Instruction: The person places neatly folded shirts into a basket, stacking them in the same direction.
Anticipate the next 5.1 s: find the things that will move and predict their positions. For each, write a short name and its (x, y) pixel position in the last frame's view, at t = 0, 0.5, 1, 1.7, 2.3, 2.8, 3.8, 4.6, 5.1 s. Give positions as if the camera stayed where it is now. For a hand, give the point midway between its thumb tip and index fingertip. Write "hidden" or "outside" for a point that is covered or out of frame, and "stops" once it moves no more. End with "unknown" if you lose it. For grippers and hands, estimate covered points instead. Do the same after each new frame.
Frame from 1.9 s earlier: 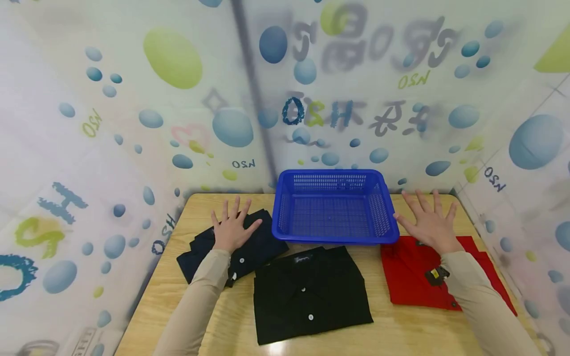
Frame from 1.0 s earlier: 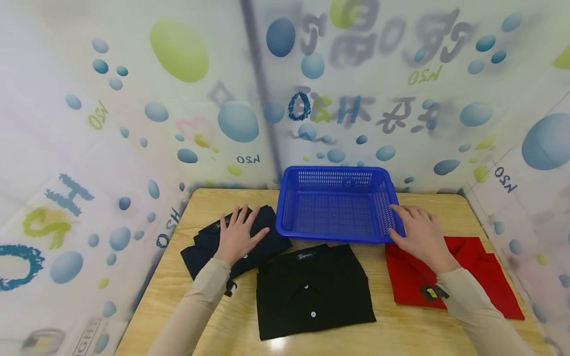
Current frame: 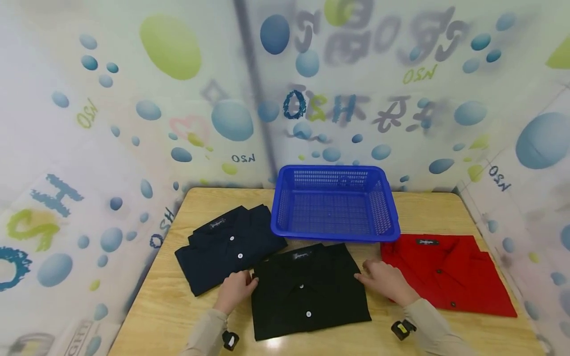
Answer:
black folded shirt: (309, 290) (309, 290) (309, 289) (312, 286) (319, 279) (325, 258) (331, 200) (333, 203) (334, 207)
left hand: (248, 282) (256, 282) (257, 281) (266, 272) (270, 271) (271, 249) (271, 191) (285, 195) (288, 197)
right hand: (356, 276) (347, 273) (343, 272) (349, 271) (359, 279) (369, 259) (380, 202) (374, 205) (374, 211)

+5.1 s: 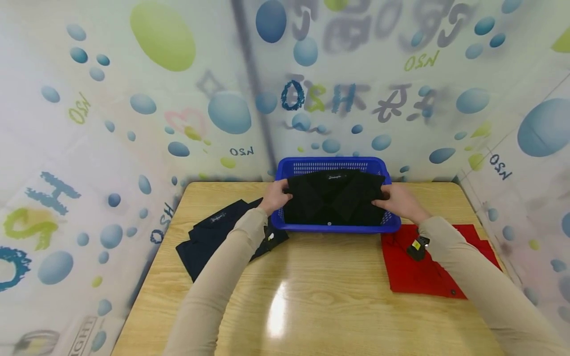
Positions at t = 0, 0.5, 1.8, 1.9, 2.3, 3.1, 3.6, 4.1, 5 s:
left hand: (288, 191) (284, 185) (255, 198) (252, 201) (245, 216) (221, 236) (194, 249) (185, 266) (190, 258)
right hand: (374, 203) (375, 192) (366, 209) (364, 210) (355, 215) (328, 230) (313, 244) (300, 254) (299, 255)

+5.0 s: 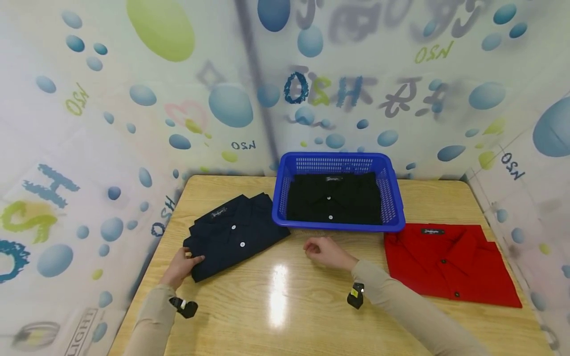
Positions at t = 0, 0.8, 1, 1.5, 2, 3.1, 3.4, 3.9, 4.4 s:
navy folded shirt: (237, 235) (236, 245) (236, 247) (237, 256) (237, 259) (224, 253) (232, 244) (262, 232) (295, 223)
left hand: (190, 252) (191, 258) (191, 258) (193, 258) (193, 256) (181, 250) (188, 241) (212, 229) (244, 218)
right hand: (300, 252) (277, 240) (274, 236) (269, 243) (266, 252) (249, 250) (257, 240) (292, 229) (330, 221)

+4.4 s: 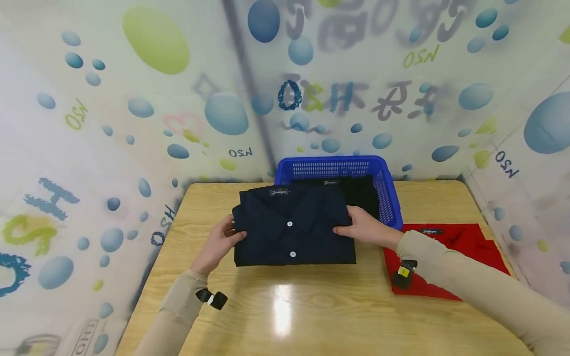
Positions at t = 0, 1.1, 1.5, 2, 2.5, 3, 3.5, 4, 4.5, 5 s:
navy folded shirt: (292, 226) (334, 190) (333, 196) (332, 201) stops
left hand: (242, 223) (281, 183) (284, 187) (282, 189) (288, 198) (302, 210) (323, 227) (349, 251) (379, 272) (391, 271)
right hand: (326, 223) (369, 183) (370, 186) (372, 191) (370, 204) (371, 220) (380, 239) (388, 250) (411, 255) (451, 252)

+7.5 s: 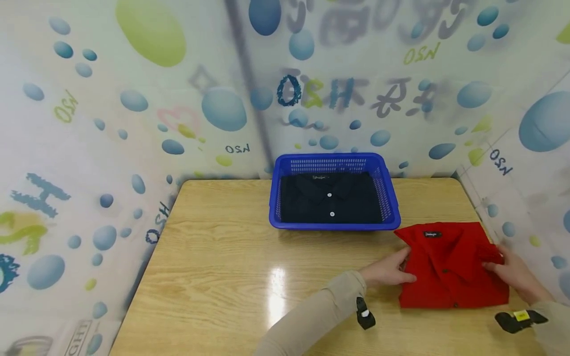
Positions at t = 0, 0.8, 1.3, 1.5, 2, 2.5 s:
red folded shirt: (450, 266) (432, 240) (410, 228) (398, 221) (364, 208) (338, 195)
left hand: (413, 265) (387, 244) (360, 229) (347, 223) (310, 211) (288, 197)
right hand: (482, 252) (468, 232) (447, 215) (436, 209) (400, 192) (376, 183)

